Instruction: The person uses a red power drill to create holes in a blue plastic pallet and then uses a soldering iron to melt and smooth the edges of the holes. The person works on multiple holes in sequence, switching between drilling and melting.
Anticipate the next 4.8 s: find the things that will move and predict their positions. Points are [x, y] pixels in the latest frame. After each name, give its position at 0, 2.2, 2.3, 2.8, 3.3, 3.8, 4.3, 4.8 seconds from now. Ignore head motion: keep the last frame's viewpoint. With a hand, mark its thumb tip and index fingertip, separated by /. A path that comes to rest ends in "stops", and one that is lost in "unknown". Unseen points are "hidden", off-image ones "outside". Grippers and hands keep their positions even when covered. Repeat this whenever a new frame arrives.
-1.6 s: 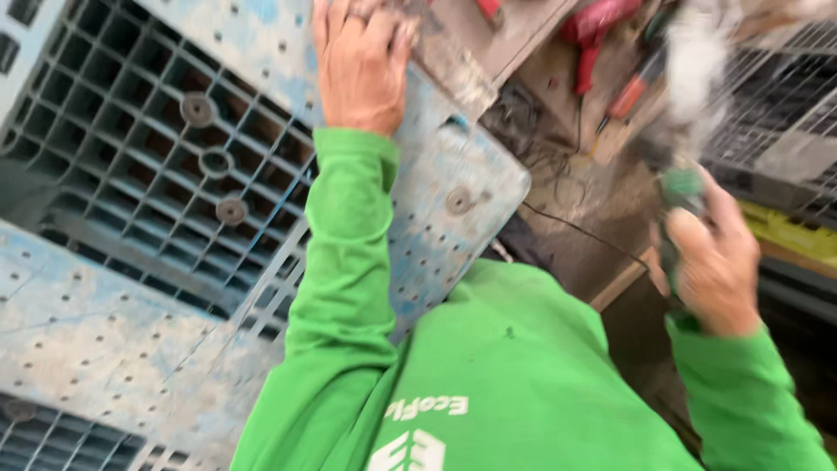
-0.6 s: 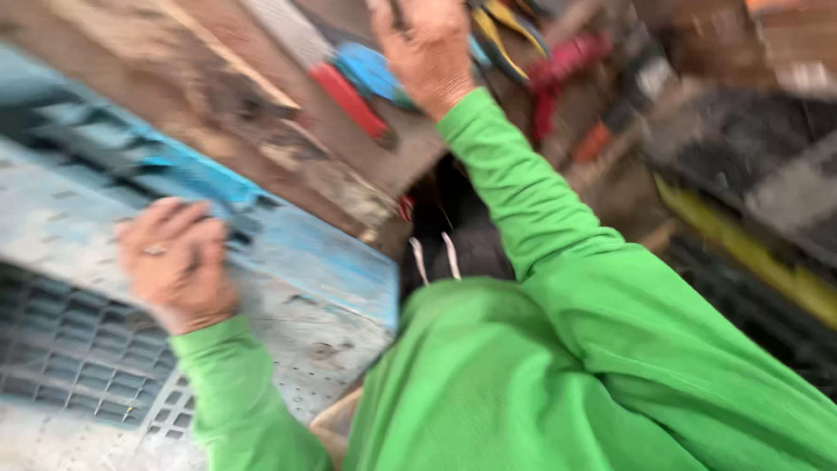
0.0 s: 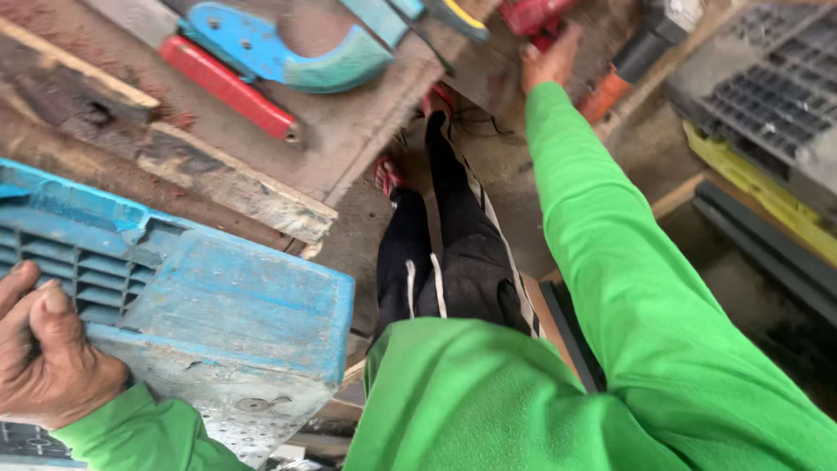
red heat gun (drill-shaped power tool): [536, 18] outside outside outside outside outside outside outside
right hand: [527, 45]/[566, 13] outside outside outside outside outside outside outside

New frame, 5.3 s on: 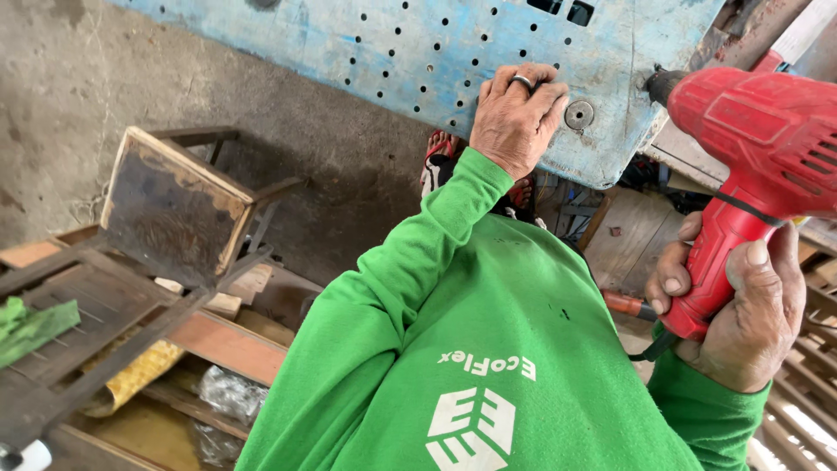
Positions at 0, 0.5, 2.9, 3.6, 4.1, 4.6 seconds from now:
red heat gun (drill-shaped power tool): [752, 150] [735, 124] [818, 184] outside outside outside
left hand: [561, 101]/[560, 88] [569, 108]/[571, 93] [557, 88]/[552, 81] [562, 86]/[567, 68] unknown
right hand: [761, 244]/[742, 212] [728, 223]/[713, 200] [824, 252]/[792, 212] [832, 250]/[794, 212] outside/[798, 197] outside/[803, 219]

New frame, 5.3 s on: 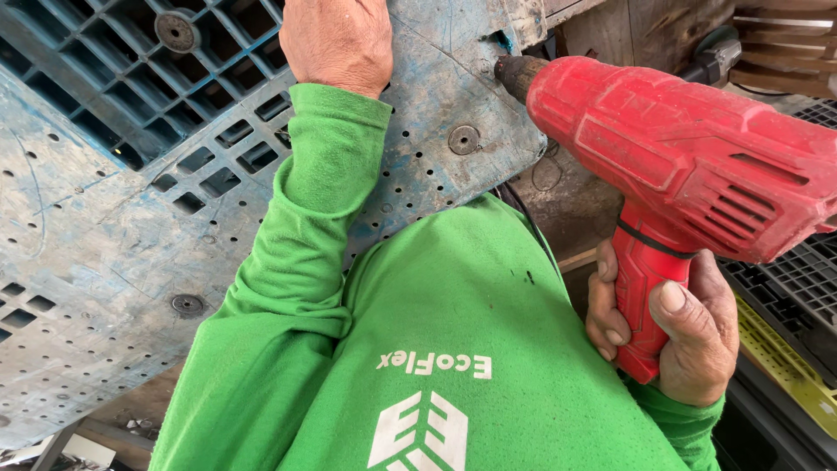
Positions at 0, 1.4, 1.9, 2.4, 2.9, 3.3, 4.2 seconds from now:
red heat gun (drill-shaped power tool): [667, 164] [665, 164] [661, 156] [652, 152] [643, 177] [605, 214] [618, 190]
left hand: outside outside outside outside [380, 145]/[337, 131] [400, 190]/[367, 182] [403, 180]/[376, 165]
right hand: [677, 289]/[644, 225] [652, 303]/[618, 244] [646, 296]/[618, 232] [649, 290]/[622, 203] [683, 308]/[636, 213] [688, 331]/[626, 213] [688, 306]/[638, 219]

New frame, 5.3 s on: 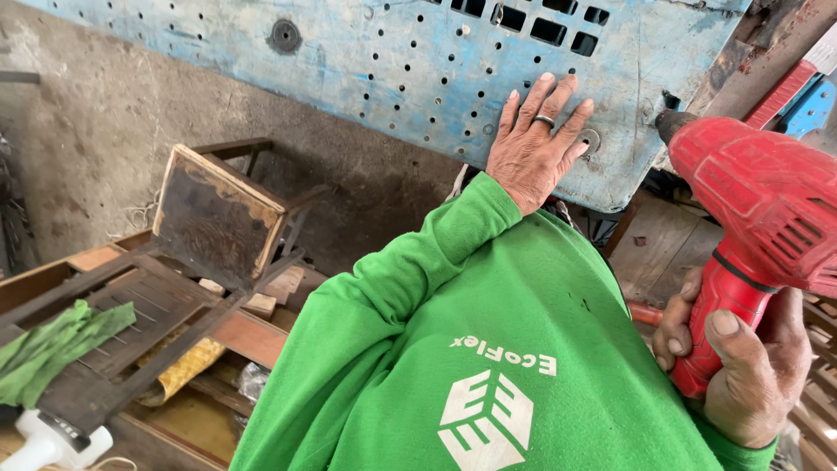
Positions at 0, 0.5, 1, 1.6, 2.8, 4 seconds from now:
red heat gun (drill-shaped power tool): [758, 209] [749, 195] [791, 195] [798, 206] [817, 198] [819, 192]
left hand: [582, 146]/[591, 102] [584, 140]/[600, 92] [593, 137]/[610, 90] [579, 138]/[583, 98] [597, 77]/[596, 36] [632, 26]/outside
right hand: [725, 315]/[738, 267] [708, 293]/[717, 255] [726, 300]/[733, 251] [761, 302]/[744, 255] [800, 318]/[746, 283] [783, 294]/[732, 264]

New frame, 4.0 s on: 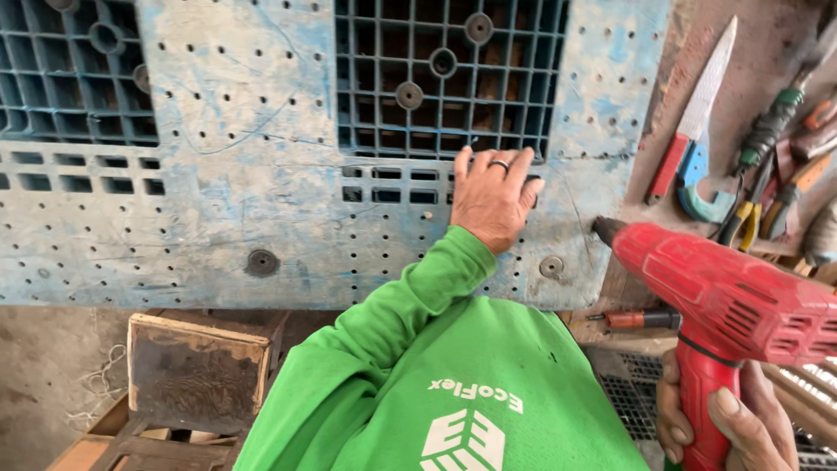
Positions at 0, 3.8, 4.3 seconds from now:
red heat gun (drill-shaped power tool): [719, 301] [751, 308] [720, 321]
left hand: [539, 184]/[528, 150] [521, 151]/[519, 137] [533, 152]/[532, 133]
right hand: [725, 400]/[680, 365] [740, 411]/[715, 355] [695, 406]/[679, 354]

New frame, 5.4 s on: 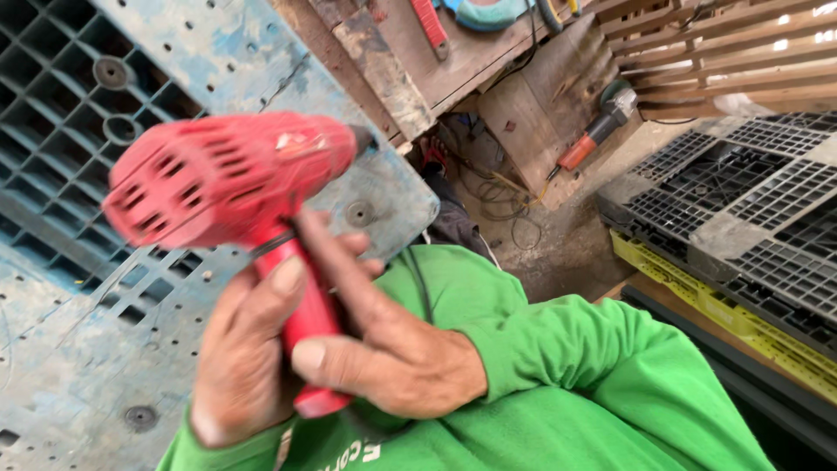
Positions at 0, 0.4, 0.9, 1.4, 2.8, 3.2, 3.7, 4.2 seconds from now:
red heat gun (drill-shaped power tool): [242, 190] [247, 235] [299, 193] [356, 181] [415, 104] [404, 55] [422, 24] [434, 122]
left hand: [282, 269]/[317, 220] [294, 314]/[293, 255] [403, 237]/[367, 204] [455, 233]/[420, 209] [457, 187]/[513, 165] [471, 168]/[522, 146] [488, 152]/[527, 128] [499, 171]/[483, 126]
right hand: [316, 359]/[309, 225] [514, 116]/[504, 96] outside outside outside outside outside unknown

